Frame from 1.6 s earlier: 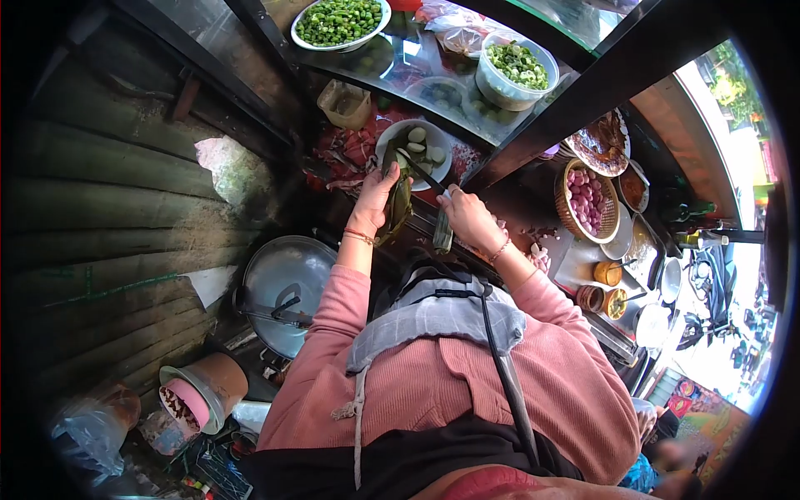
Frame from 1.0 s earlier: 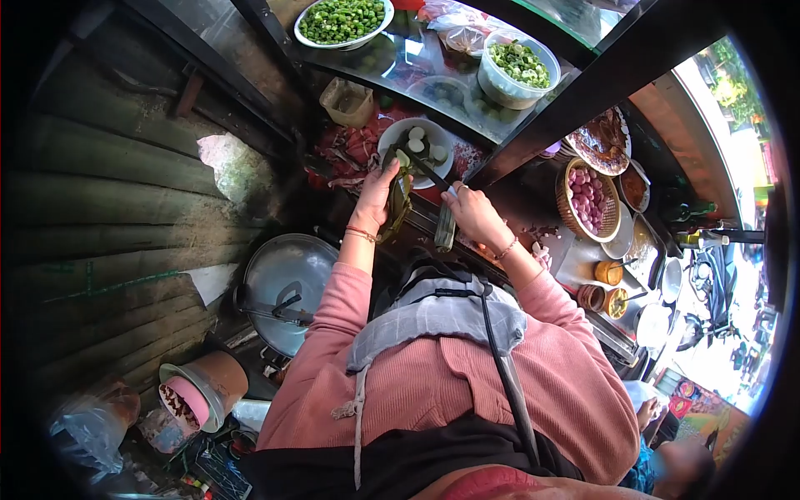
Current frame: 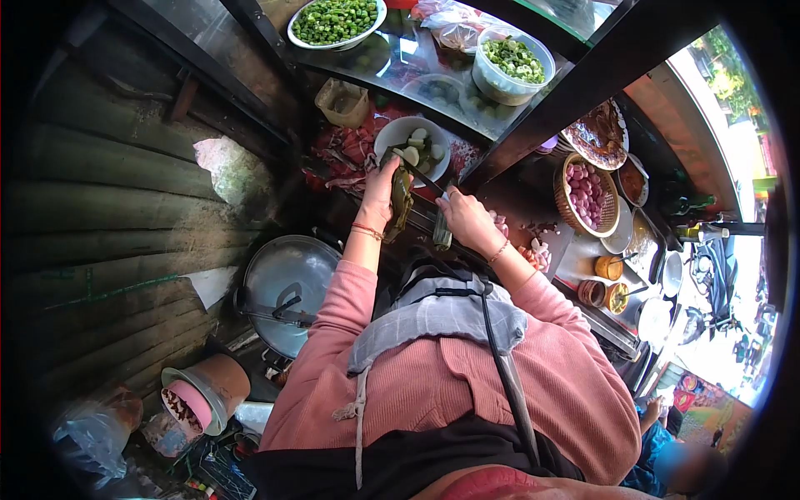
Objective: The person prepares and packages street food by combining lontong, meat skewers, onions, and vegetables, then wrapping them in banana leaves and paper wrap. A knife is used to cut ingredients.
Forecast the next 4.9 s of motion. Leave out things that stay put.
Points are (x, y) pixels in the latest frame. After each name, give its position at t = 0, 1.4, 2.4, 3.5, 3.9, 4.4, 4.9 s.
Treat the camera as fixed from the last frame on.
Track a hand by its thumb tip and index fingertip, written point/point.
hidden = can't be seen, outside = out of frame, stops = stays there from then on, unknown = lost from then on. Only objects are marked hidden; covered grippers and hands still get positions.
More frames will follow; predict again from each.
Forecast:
kitchen knife with white handle: (428, 181) (450, 189) (495, 217) (412, 230) (433, 216) (421, 223) (426, 230)
dark banana-leaf lontong wrapper: (400, 195) (406, 154) hidden (456, 241) stops
green banana-leaf lontong roll: (441, 230) (441, 230) (468, 222) (400, 290) (408, 287) (405, 274) (416, 268)
left hand: (398, 157)/(400, 160) (403, 170)/(399, 156) (449, 207)/(445, 189) (390, 248)/(408, 249) (408, 250)/(416, 250) (407, 259)/(398, 253) (417, 271)/(407, 255)
right hand: (440, 201)/(452, 200) (448, 205)/(450, 216) (478, 255)/(495, 241) (416, 266)/(423, 263) (422, 263)/(427, 263) (414, 265)/(415, 266) (426, 271)/(434, 267)

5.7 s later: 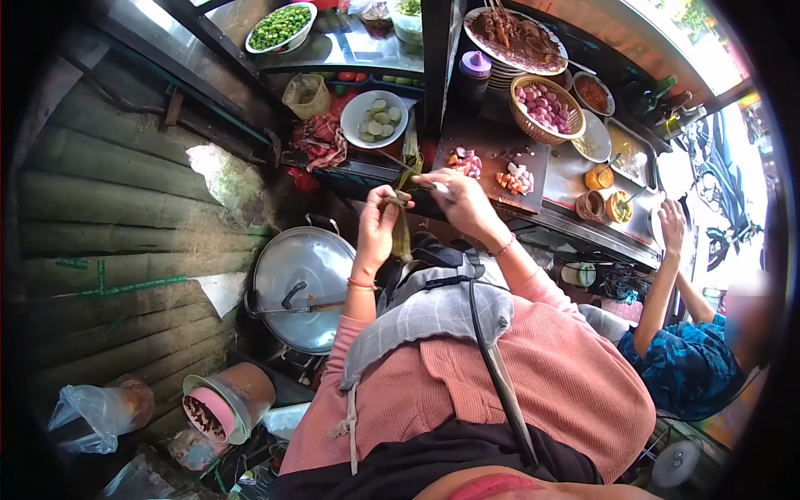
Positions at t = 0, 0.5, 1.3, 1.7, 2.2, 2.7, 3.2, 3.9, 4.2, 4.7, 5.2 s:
kitchen knife with white handle: (412, 172) (410, 180) (435, 125) (544, 93) (481, 85) (433, 106) (400, 127) (338, 136) (320, 142) (369, 222) (433, 240)
green banana-leaf lontong roll: (401, 219) (417, 214) (427, 198) (461, 173) (423, 198) (392, 194) (384, 199) (310, 192) (290, 223) (288, 236) (306, 268)
red and white cloth rag: (320, 141) (320, 141) (320, 141) (320, 141) (320, 141) (320, 141) (320, 141) (320, 141) (314, 139) (373, 229) (441, 253)
left hand: (396, 199)/(397, 192) (397, 195)/(396, 186) (410, 189)/(405, 184) (403, 214)/(400, 212) (353, 168)/(393, 173) (379, 175)/(401, 188) (365, 177)/(395, 189) (288, 186)/(320, 180) (272, 226)/(299, 212) (271, 238)/(289, 222) (284, 267)/(307, 252)
right hand: (434, 192)/(421, 179) (410, 192)/(409, 177) (426, 158)/(430, 153) (509, 108)/(503, 108) (445, 118)/(434, 115) (407, 141)/(422, 150) (406, 151)/(420, 156) (339, 151)/(343, 127) (327, 149)/(332, 140) (394, 228)/(393, 216) (448, 244)/(448, 233)

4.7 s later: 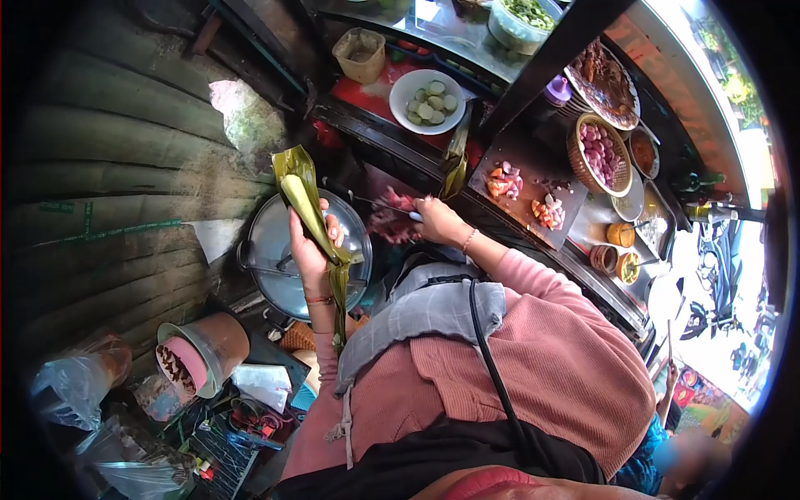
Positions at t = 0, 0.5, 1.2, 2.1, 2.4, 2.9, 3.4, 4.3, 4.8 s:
kitchen knife with white handle: (392, 209) (446, 238) (376, 213) (350, 168) (427, 156) (445, 132) (441, 128) (441, 122) (442, 116)
green banana-leaf lontong roll: (309, 212) (320, 250) (308, 293) (332, 249) (373, 194) (399, 154) (403, 137) (404, 125) (402, 126)
red and white cloth rag: (394, 216) (450, 253) (359, 209) (318, 200) stops
left hand: (289, 210)/(313, 197) (296, 243)/(325, 234) (289, 291)/(309, 279) (312, 239)/(336, 229) (362, 163)/(382, 167) (398, 122)/(413, 130) (404, 110)/(415, 119) (409, 104)/(414, 108) (412, 106)/(411, 107)
right hand: (417, 222)/(419, 210) (460, 247)/(462, 235) (375, 235)/(377, 221) (354, 190)/(367, 178) (443, 169)/(443, 159) (462, 154)/(474, 155) (455, 146)/(464, 145) (452, 139)/(461, 140) (458, 136)/(468, 137)

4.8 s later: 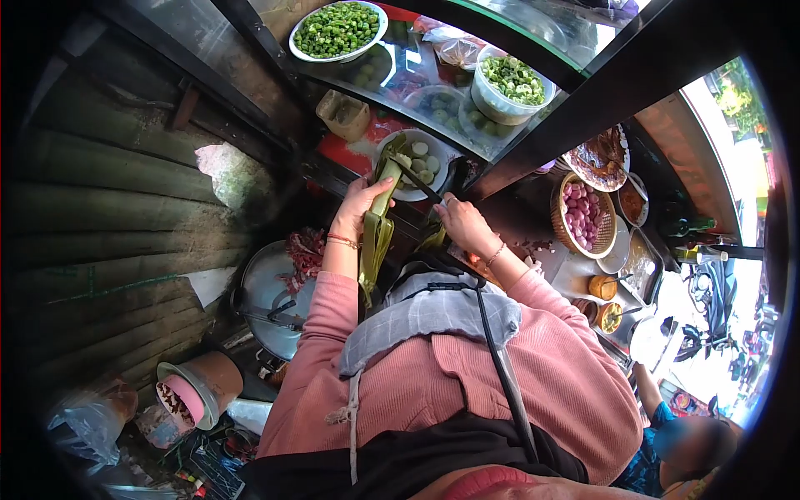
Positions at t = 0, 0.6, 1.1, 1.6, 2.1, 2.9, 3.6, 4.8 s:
green banana-leaf lontong roll: (382, 197) (385, 190) (387, 189) (386, 194) (386, 189) (388, 190) (388, 181) (388, 193)

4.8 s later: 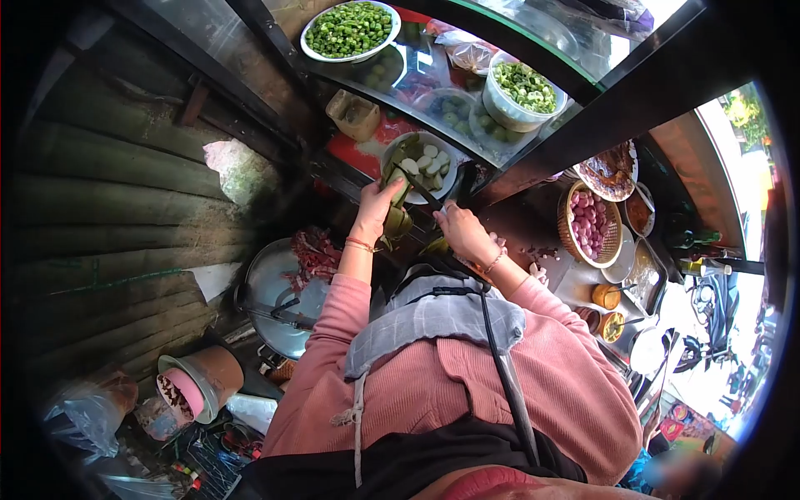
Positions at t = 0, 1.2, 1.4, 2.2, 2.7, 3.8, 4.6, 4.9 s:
kitchen knife with white handle: (424, 192) (426, 196) (426, 197) (426, 183) (424, 199) (462, 214) (512, 225) (512, 225)
green banana-leaf lontong roll: (396, 195) (400, 195) (400, 195) (396, 189) (398, 193) (360, 243) (436, 336) (461, 343)
left hand: (402, 179)/(404, 179) (406, 169)/(408, 173) (404, 168)/(408, 172) (393, 160)/(400, 165) (403, 168)/(407, 170) (343, 234)/(349, 222) (419, 322)/(428, 326) (457, 340)/(462, 343)
right hand: (436, 213)/(449, 214) (438, 216)/(451, 214) (435, 214)/(445, 213) (440, 206)/(450, 207) (435, 213)/(446, 229) (479, 240)/(482, 228) (430, 364)/(444, 345) (463, 363)/(475, 354)

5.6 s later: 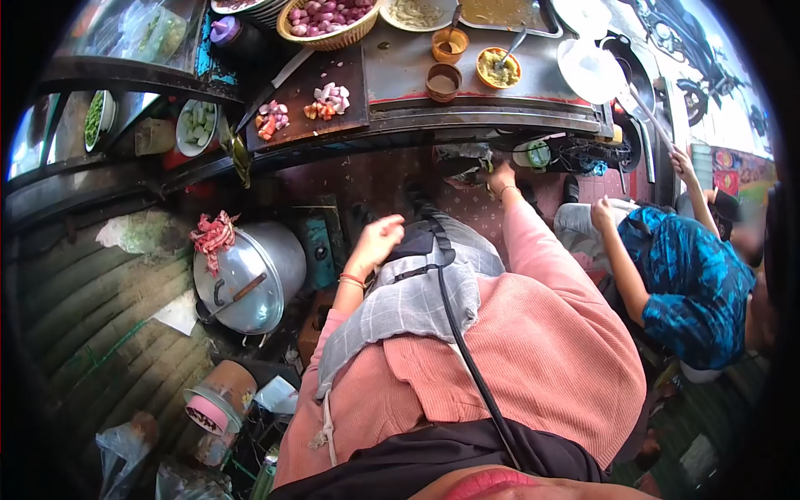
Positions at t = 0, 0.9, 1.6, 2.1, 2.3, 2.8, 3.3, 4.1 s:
dark banana-leaf lontong wrapper: (235, 150) (239, 144) (251, 208) (368, 174) (446, 161) (471, 167) hidden hidden
left hand: (400, 233)/(402, 220) (229, 147)/(223, 144) (255, 233)/(247, 235) (367, 189)/(362, 157) (404, 222)/(406, 206) (411, 219)/(416, 215) (439, 193)/(425, 191) (508, 27)/(481, 18)
right hand: (480, 170)/(493, 162) (445, 202)/(449, 200) (402, 194)/(405, 188) (383, 185)/(382, 166) (435, 183)/(436, 168) (458, 190)/(458, 184) (500, 71)/(506, 81) unknown

